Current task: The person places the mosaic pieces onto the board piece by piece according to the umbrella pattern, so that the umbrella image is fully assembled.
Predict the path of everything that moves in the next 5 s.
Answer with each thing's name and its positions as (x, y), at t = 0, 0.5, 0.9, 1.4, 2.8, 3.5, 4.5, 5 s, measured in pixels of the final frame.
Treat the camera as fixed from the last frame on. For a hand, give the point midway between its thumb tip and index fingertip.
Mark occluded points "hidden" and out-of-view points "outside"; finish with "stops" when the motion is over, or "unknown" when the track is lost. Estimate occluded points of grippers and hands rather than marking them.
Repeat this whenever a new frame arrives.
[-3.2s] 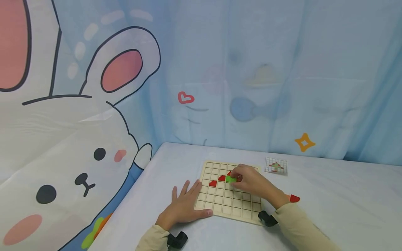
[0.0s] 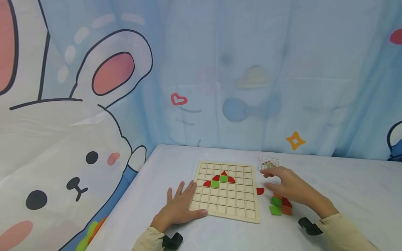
orange square tile: (278, 194) (278, 194) (276, 192) (275, 191) (232, 182) (224, 184) stops
right hand: (271, 177) (283, 189) (282, 189) (281, 190) (239, 182) (233, 183) (234, 182) (245, 177)

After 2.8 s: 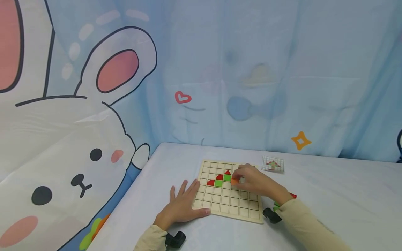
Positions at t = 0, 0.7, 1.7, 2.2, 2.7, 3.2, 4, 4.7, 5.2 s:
orange square tile: (235, 182) (227, 184) stops
red quarter-circle tile: (264, 192) (264, 192) (264, 192) (264, 192) (264, 192) (264, 190) (270, 191) (266, 186) (252, 183)
right hand: (242, 183) (236, 183) (237, 182) (248, 178) (266, 181) (270, 191) (276, 191) (272, 186) (259, 184)

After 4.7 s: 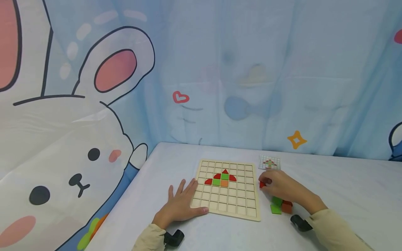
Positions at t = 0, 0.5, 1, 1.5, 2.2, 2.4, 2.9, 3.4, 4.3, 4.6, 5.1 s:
red quarter-circle tile: (263, 185) (249, 182) (246, 181) (259, 185) (263, 187) stops
green square tile: (276, 200) (276, 200) (276, 200) (276, 200) (276, 200) (276, 200) (275, 198) (273, 197) (253, 186) (244, 183) (237, 182)
right hand: (269, 185) (256, 182) (254, 182) (266, 185) (276, 188) (279, 193) (279, 198) (280, 196) (260, 186) (252, 184) (245, 182)

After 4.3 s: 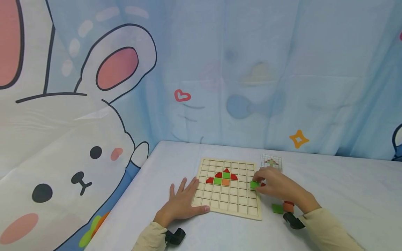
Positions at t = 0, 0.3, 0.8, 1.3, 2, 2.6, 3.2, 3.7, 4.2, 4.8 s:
red quarter-circle tile: (264, 185) (264, 185) (264, 185) (264, 185) (264, 185) (264, 185) (264, 185) (264, 185) (261, 180) (251, 177)
green square tile: (255, 185) (246, 182) (239, 181) (234, 183) stops
right hand: (262, 185) (253, 183) (247, 181) (244, 182) (244, 183) (255, 177) (270, 182) (271, 185) (268, 181) (259, 178)

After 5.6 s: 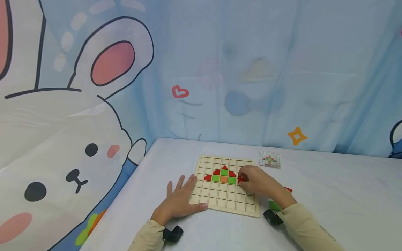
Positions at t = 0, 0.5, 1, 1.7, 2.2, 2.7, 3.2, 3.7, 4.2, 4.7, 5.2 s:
green square tile: (275, 206) (275, 206) (275, 206) (275, 206) (275, 206) (275, 206) (269, 199) (251, 192) (235, 187) (225, 185) (224, 186)
right hand: (248, 180) (247, 181) (248, 181) (271, 176) (282, 198) (282, 206) (276, 199) (259, 193) (243, 187) (235, 184) (233, 184)

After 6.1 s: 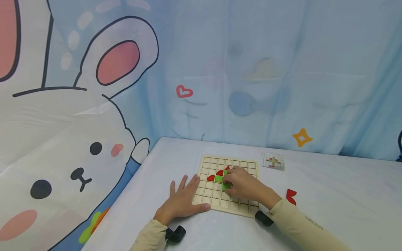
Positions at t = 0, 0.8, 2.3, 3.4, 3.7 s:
orange square tile: hidden hidden (290, 207) (287, 206) (282, 202)
right hand: (236, 187) (252, 184) (297, 207) (294, 206) (289, 202)

